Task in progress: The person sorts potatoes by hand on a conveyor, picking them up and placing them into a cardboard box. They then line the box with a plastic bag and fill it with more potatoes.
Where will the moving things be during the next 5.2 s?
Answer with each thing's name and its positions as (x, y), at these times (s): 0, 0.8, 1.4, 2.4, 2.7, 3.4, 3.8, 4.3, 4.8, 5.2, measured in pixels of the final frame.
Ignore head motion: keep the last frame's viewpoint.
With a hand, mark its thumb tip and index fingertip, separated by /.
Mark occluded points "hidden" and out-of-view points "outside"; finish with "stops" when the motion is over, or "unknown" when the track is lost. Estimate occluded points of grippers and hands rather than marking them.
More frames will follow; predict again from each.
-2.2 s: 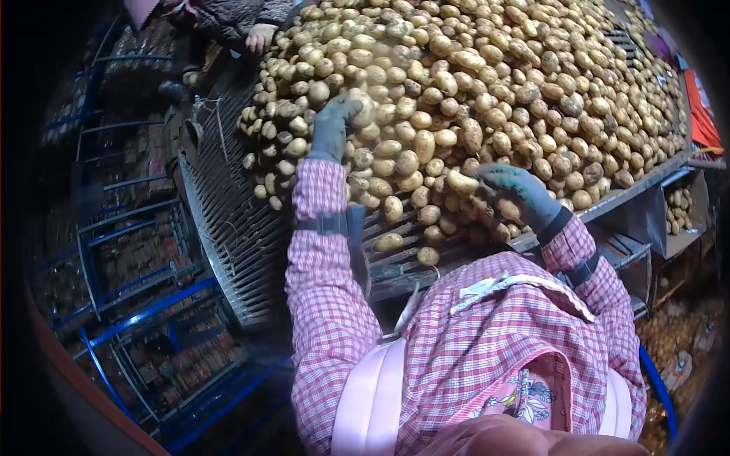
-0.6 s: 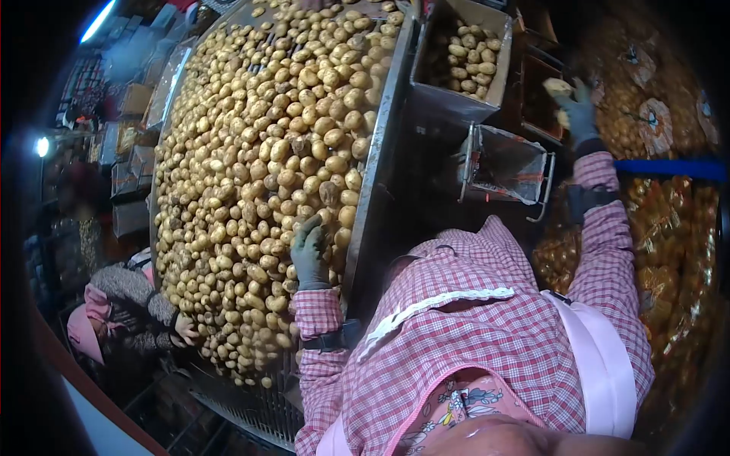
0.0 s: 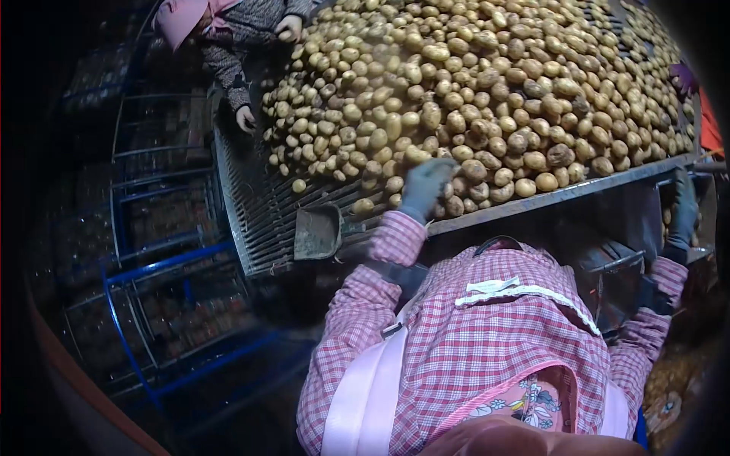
brownish potato: hidden (428, 154) (418, 140) (552, 208) hidden hidden hidden hidden hidden hidden
left hand: (449, 168)/(453, 164) (389, 131)/(383, 116) (371, 105)/(369, 95) (504, 154)/(511, 151) (487, 166)/(491, 165) (386, 76)/(383, 78) (355, 51)/(339, 42) (330, 62)/(321, 57) (324, 75)/(321, 70) (347, 97)/(336, 87)
right hand: (683, 189)/(683, 176) (428, 137)/(423, 136) (408, 123)/(401, 127) (564, 169)/(547, 164) (697, 221)/(692, 207) (444, 102)/(438, 104) (399, 80)/(398, 85) (383, 97)/(376, 94) (372, 89)/(370, 99) (388, 95)/(384, 101)

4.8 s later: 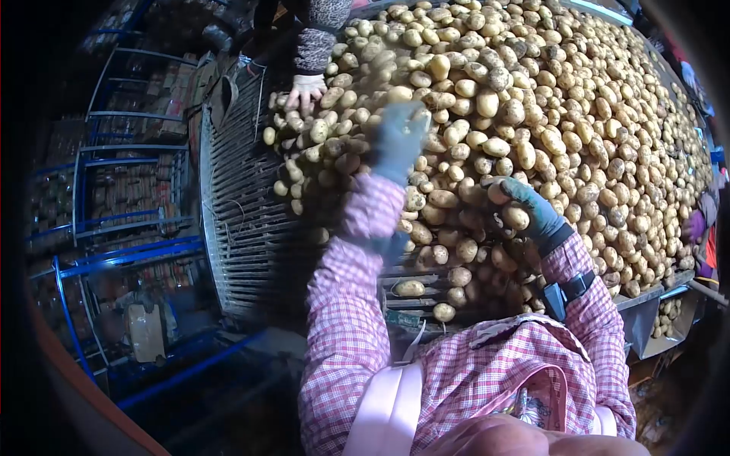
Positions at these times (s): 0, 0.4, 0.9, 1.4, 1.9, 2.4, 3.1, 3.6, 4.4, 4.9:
oval yellow potato: (514, 217) (517, 219) (530, 251) (553, 250) (619, 355) hidden hidden hidden hidden hidden
round yellow potato: (498, 193) (503, 192) (516, 221) (558, 218) (633, 340) hidden hidden hidden hidden hidden
round pale potato: hidden hidden (327, 123) (525, 216) (628, 344) hidden hidden hidden hidden hidden
oblong yellow potato: hidden hidden hidden hidden hidden hidden hidden hidden (571, 210) (556, 238)
left hand: (427, 117)/(421, 106) (447, 162)/(431, 139) (333, 124)/(327, 114) (519, 215)/(528, 188) (630, 347)/(637, 322) (612, 361)/(614, 347) (466, 114)/(460, 100) (505, 119)/(494, 98) (477, 152)/(472, 142) (465, 132)/(458, 124)
right hand: (506, 184)/(485, 184) (511, 192)/(495, 190) (530, 207)/(502, 214) (574, 207)/(543, 208) (646, 341)/(632, 326) (670, 341)/(671, 336) (595, 257)/(578, 246) (563, 173)/(556, 164) (566, 188)/(555, 179) (548, 223)/(540, 205)

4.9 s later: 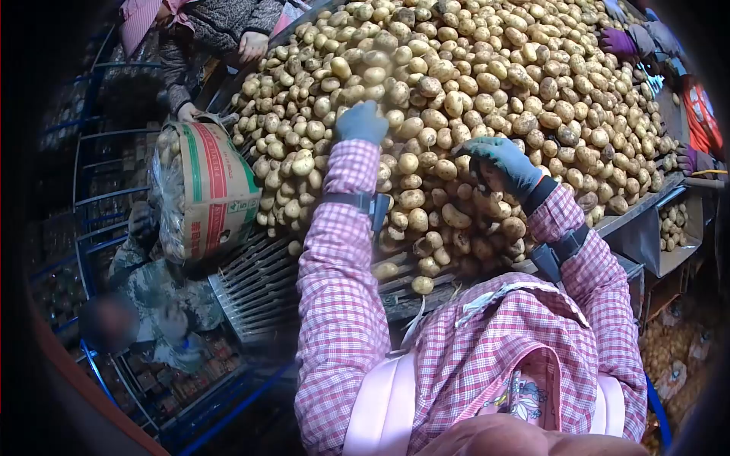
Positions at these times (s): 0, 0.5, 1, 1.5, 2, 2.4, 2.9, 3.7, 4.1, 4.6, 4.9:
oblong yellow potato: (490, 176) (508, 197) (538, 211) (605, 254) (665, 260) hidden hidden hidden hidden hidden hidden
oval yellow potato: hidden (402, 123) (498, 195) (603, 218) (672, 239) hidden hidden hidden hidden hidden hidden
speckled yellow potato: hidden hidden hidden hidden hidden hidden hidden (485, 119) (538, 176) (642, 224) hidden
small brown potato: hidden hidden hidden hidden hidden hidden hidden (420, 150) (475, 160) (539, 132) hidden
left hand: (378, 114)/(371, 110) (402, 124)/(401, 116) (518, 175)/(521, 163) (609, 221)/(606, 200) (638, 264)/(638, 250) (487, 156)/(480, 146) (404, 81)/(404, 77) (410, 133)/(429, 140) (469, 139)/(477, 145) (531, 146)/(535, 139) (538, 167)/(538, 155)
right hand: (478, 165)/(459, 151) (494, 198)/(478, 177) (536, 177)/(517, 175) (622, 221)/(604, 212) (677, 249)/(670, 240) (657, 191)/(648, 178) (509, 122)/(497, 120) (488, 117)/(471, 115) (542, 150)/(522, 163) (653, 208)/(641, 206) (704, 214)/(703, 203)

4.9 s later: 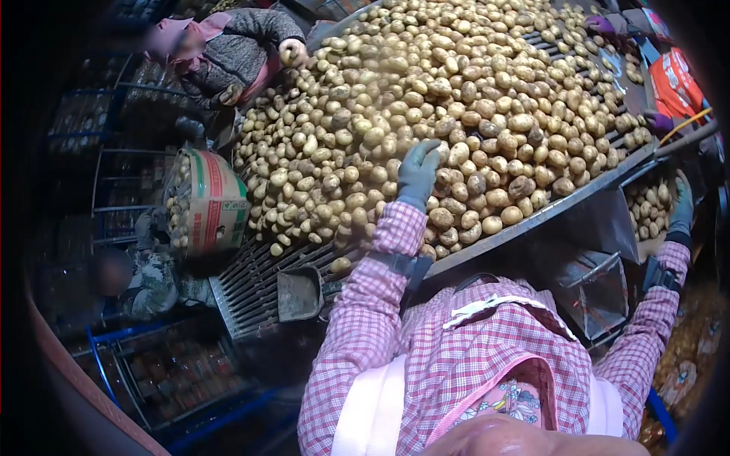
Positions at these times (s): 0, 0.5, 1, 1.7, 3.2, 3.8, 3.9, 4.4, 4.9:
long pale potato: hidden hidden hidden hidden (434, 142) (524, 200) (540, 209) (579, 243) hidden
left hand: (437, 154)/(438, 144) (310, 194)/(312, 187) (306, 198)/(309, 192) (322, 164)/(310, 155) (428, 153)/(429, 131) (512, 202)/(513, 189) (528, 211)/(529, 200) (559, 227)/(560, 230) (561, 233)/(567, 211)
right hand: (678, 178)/(676, 168) (438, 76)/(437, 78) (373, 75)/(374, 72) (376, 88)/(370, 94) (440, 142)/(431, 140) (520, 206)/(521, 201) (539, 216)/(536, 213) (579, 252)/(572, 238) (644, 255)/(643, 247)

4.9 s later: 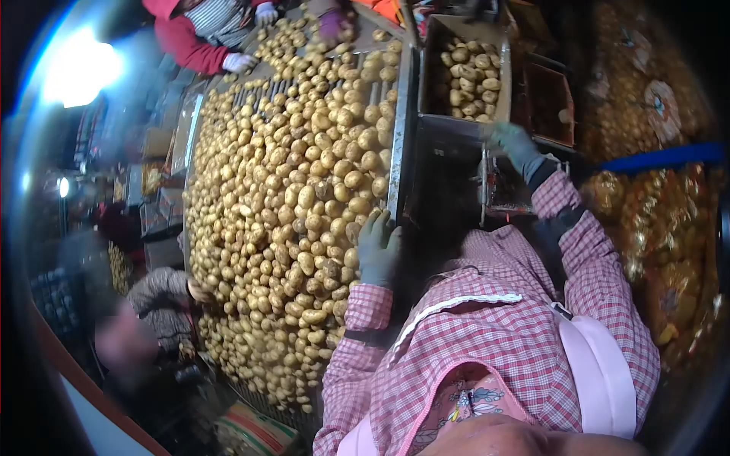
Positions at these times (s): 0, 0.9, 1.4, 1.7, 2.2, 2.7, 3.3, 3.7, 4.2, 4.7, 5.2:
left hand: (399, 231)/(384, 212) (402, 223)/(392, 196) (422, 220)/(381, 201) (421, 220)/(380, 202) (422, 215)/(376, 204) (414, 203)/(371, 207) (402, 204)/(372, 207) (405, 203)/(374, 206) (466, 120)/(449, 114) (503, 96)/(495, 99) (500, 95)/(493, 103)
right hand: (488, 128)/(482, 122) (570, 271)/(562, 269) (618, 226)/(609, 225) (622, 206)/(615, 207) (607, 150)/(600, 153) (572, 90)/(566, 97) (460, 50)/(458, 46) (461, 94)/(452, 84) (517, 30)/(512, 34) (545, 17)/(547, 23) (565, 33)/(568, 42)

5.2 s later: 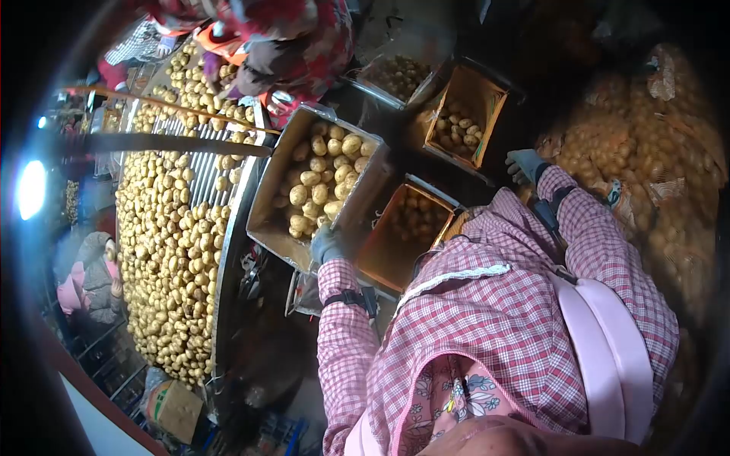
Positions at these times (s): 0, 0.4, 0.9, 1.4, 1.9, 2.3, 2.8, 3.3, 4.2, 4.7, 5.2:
clear plastic liner bag: (318, 182) (318, 182) (318, 182) (318, 182) (318, 182) (318, 182) (311, 186) (314, 194) (305, 194) (311, 186) (316, 194)
left hand: (336, 225)/(329, 228) (339, 232)/(330, 225) (336, 238)/(326, 242) (332, 241)/(324, 245) (346, 241)/(332, 262) (343, 226)/(342, 223) (304, 256)/(300, 259) (273, 251)/(272, 261) (263, 238)/(247, 250) (287, 225)/(284, 220) (275, 251)/(270, 260)
right hand: (508, 155)/(506, 164) (449, 121)/(449, 130) (464, 99)/(462, 111) (433, 104)/(428, 111) (393, 129)/(386, 126) (366, 136)/(360, 137) (310, 138)/(301, 139) (313, 110)/(313, 102) (301, 118)/(299, 112) (320, 144)/(316, 143) (330, 115)/(340, 115)

